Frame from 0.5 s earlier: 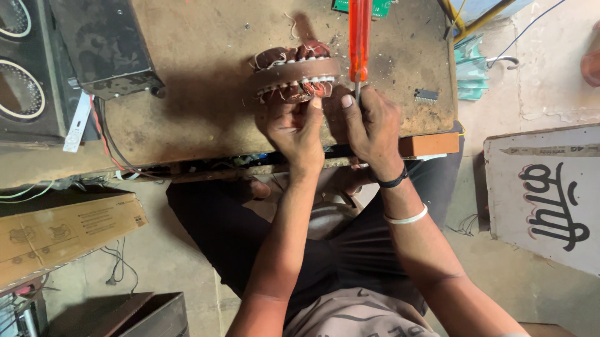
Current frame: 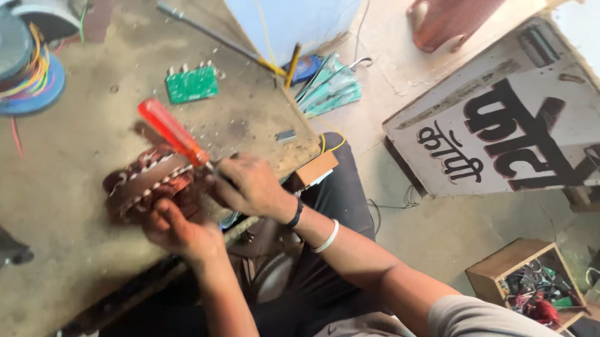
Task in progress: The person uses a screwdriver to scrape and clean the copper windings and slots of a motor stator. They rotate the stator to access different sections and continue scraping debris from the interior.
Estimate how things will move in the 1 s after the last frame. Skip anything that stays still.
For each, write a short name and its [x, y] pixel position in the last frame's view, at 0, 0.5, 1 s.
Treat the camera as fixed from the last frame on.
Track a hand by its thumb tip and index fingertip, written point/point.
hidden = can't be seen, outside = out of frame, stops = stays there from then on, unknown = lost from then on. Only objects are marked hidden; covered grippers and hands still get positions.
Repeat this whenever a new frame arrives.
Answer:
motor stator with copper windings: [152, 183] [160, 185] [165, 193]
left hand: [160, 206]/[159, 191] [168, 206]/[160, 187] [175, 204]/[160, 189]
right hand: [210, 181]/[228, 179] [209, 183]/[222, 178] [211, 186]/[216, 176]

